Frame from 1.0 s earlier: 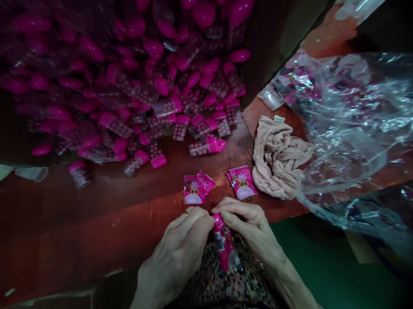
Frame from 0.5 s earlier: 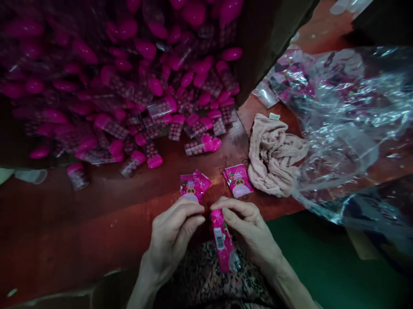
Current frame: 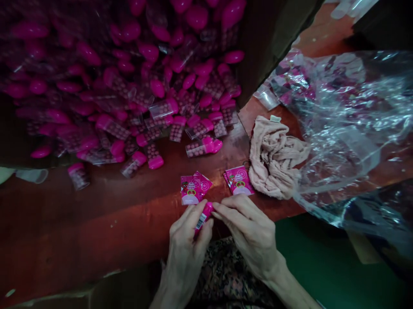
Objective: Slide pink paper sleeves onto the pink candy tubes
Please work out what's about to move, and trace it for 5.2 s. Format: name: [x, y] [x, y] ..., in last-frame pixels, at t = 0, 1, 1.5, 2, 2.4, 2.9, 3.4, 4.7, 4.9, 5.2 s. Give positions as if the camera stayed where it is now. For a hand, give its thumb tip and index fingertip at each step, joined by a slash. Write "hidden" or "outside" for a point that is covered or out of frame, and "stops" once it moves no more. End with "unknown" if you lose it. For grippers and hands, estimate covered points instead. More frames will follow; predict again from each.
pink-sleeved candy tube: [203, 218] [207, 208] [203, 207] [200, 210] [203, 209] [204, 226] [206, 237] [230, 217] [229, 213] [224, 210]
left hand: [207, 219]/[209, 203] [202, 213]/[210, 197] [203, 206]/[207, 193] [205, 207]/[210, 193] [208, 212]/[209, 195] [208, 213]/[209, 203] [208, 225]/[207, 212] [213, 207]/[210, 205] [212, 207]/[213, 206] [207, 208]/[215, 207]
right hand: [219, 213]/[208, 207] [219, 214]/[209, 202] [218, 202]/[206, 199] [217, 200]/[213, 209] [218, 199]/[215, 208] [218, 204]/[218, 214] [217, 210]/[220, 222] [233, 226]/[227, 201] [235, 223]/[225, 208] [239, 217]/[226, 199]

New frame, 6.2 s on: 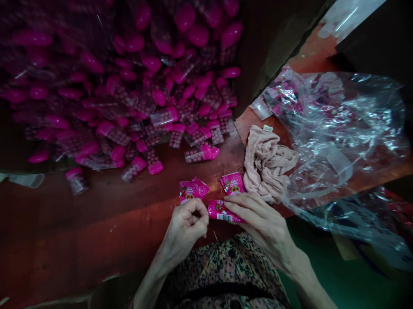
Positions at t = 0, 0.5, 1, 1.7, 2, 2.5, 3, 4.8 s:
pink-sleeved candy tube: [225, 212] [221, 217] [226, 214] [215, 220] [212, 211] [214, 234] [209, 239] hidden
left hand: [204, 219]/[204, 222] [204, 220]/[204, 226] [213, 216]/[211, 207] [207, 214]/[208, 206] [216, 217]/[214, 210] [209, 218]/[212, 215] [208, 216]/[214, 219] [76, 270]/[61, 266]
right hand: [237, 215]/[222, 205] [219, 224]/[213, 207] [222, 214]/[216, 203] [220, 214]/[210, 205] [218, 209]/[216, 209] [223, 219]/[220, 223] [225, 223]/[228, 236] [192, 199]/[189, 199]

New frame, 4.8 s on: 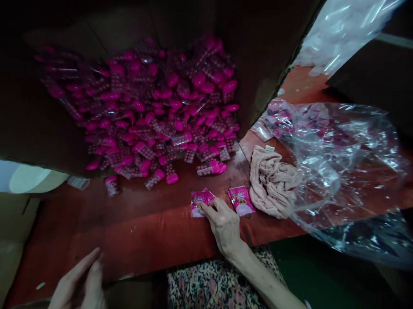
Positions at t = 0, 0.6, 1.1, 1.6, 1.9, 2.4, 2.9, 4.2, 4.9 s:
pink printed sleeve: [198, 204] [199, 209] [195, 208] [189, 205] [184, 207] [173, 196] [176, 195] [189, 189] [194, 186]
clear candy tube with pink cap: [207, 168] [207, 168] [207, 168] [207, 168] [207, 168] [213, 169] [204, 199] [206, 203] [210, 202]
left hand: [111, 250]/[102, 245] [203, 208]/[201, 204] [198, 206]/[194, 203] [191, 203]/[188, 202] [182, 199]/[179, 200] [168, 187]/[166, 191] [169, 186]/[169, 187] [191, 185]/[196, 190] [202, 195]/[202, 188]
right hand: [203, 206]/[200, 207] [206, 217]/[203, 207] [203, 215]/[201, 226] [197, 208]/[197, 215] [188, 204]/[187, 214] [205, 178]/[205, 177] [201, 211]/[197, 206] [205, 213]/[197, 211] [207, 213]/[200, 216]

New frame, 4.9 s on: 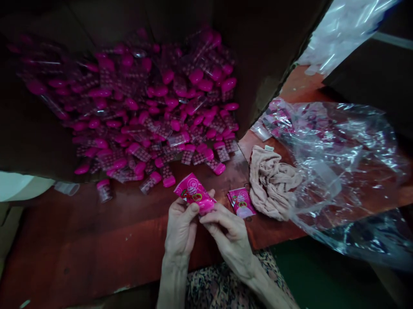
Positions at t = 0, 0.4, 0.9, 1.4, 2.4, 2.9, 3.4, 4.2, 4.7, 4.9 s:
pink printed sleeve: [193, 192] [192, 191] [187, 191] [189, 194] [185, 202] [183, 203] hidden hidden hidden hidden
clear candy tube with pink cap: [210, 209] [207, 208] [200, 212] [201, 206] [192, 206] [189, 206] hidden hidden hidden hidden
pink printed sleeve: [206, 205] [206, 205] [206, 205] [206, 205] [206, 205] [206, 205] [206, 205] [200, 202] [201, 199] [211, 193]
left hand: [201, 202]/[201, 194] [201, 200]/[207, 197] [193, 198]/[202, 196] [203, 205]/[206, 206] [196, 209]/[201, 213] [190, 210]/[196, 214] [111, 267]/[121, 260] [198, 207]/[199, 207] [195, 205]/[194, 211] [200, 211]/[184, 196]
right hand: [206, 221]/[199, 225] [204, 220]/[200, 224] [206, 225]/[203, 204] [210, 216]/[209, 207] [199, 211]/[203, 205] [195, 212]/[197, 208] [266, 200]/[261, 202] [203, 203]/[200, 199] [204, 201]/[201, 210] [214, 196]/[210, 197]

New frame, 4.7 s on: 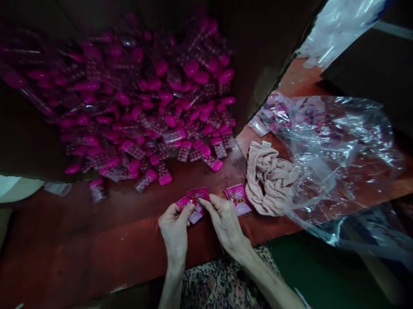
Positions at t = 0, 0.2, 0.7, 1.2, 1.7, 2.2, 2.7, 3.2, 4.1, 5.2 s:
pink printed sleeve: [198, 197] [207, 191] [196, 206] [189, 207] [185, 199] [173, 196] [167, 197] [167, 193] [174, 189] [185, 183]
pink printed sleeve: [190, 209] [191, 210] [194, 216] [194, 216] [194, 216] [194, 216] [194, 216] [194, 216] [194, 216] hidden
clear candy tube with pink cap: [213, 162] [213, 162] [213, 162] [213, 162] [213, 162] [206, 172] [205, 177] [200, 187] [202, 199] [204, 200]
left hand: [192, 203]/[191, 208] [197, 208]/[181, 193] [199, 200]/[200, 201] [190, 191]/[186, 195] [180, 193]/[180, 196] [169, 187]/[168, 192] [165, 190]/[161, 195] [162, 186]/[164, 188] [170, 184]/[173, 188] [190, 180]/[192, 180]
right hand: [201, 199]/[198, 208] [211, 194]/[207, 194] [200, 213]/[196, 214] [200, 203]/[198, 215] [193, 198]/[192, 208] [210, 180]/[208, 178] [213, 183]/[203, 169] [196, 194]/[208, 188] [202, 204]/[209, 203] [202, 207]/[205, 201]

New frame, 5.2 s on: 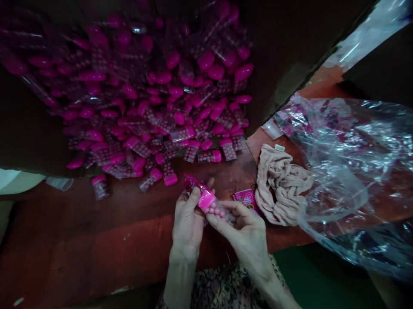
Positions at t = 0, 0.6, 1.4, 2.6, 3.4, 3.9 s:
pink printed sleeve: [196, 189] [204, 185] [202, 189] [190, 187] [183, 188] [183, 189]
clear candy tube with pink cap: [214, 207] [221, 203] [218, 208] [204, 204] [199, 207] [198, 204]
left hand: [199, 185]/[200, 184] [220, 196]/[225, 195] [212, 200]/[214, 201] [194, 197]/[206, 194] [187, 195]/[198, 191] [184, 196]/[196, 192]
right hand: [211, 214]/[214, 207] [216, 213]/[222, 203] [213, 215]/[220, 206] [209, 217]/[208, 208] [204, 217]/[203, 210] [201, 214]/[200, 208]

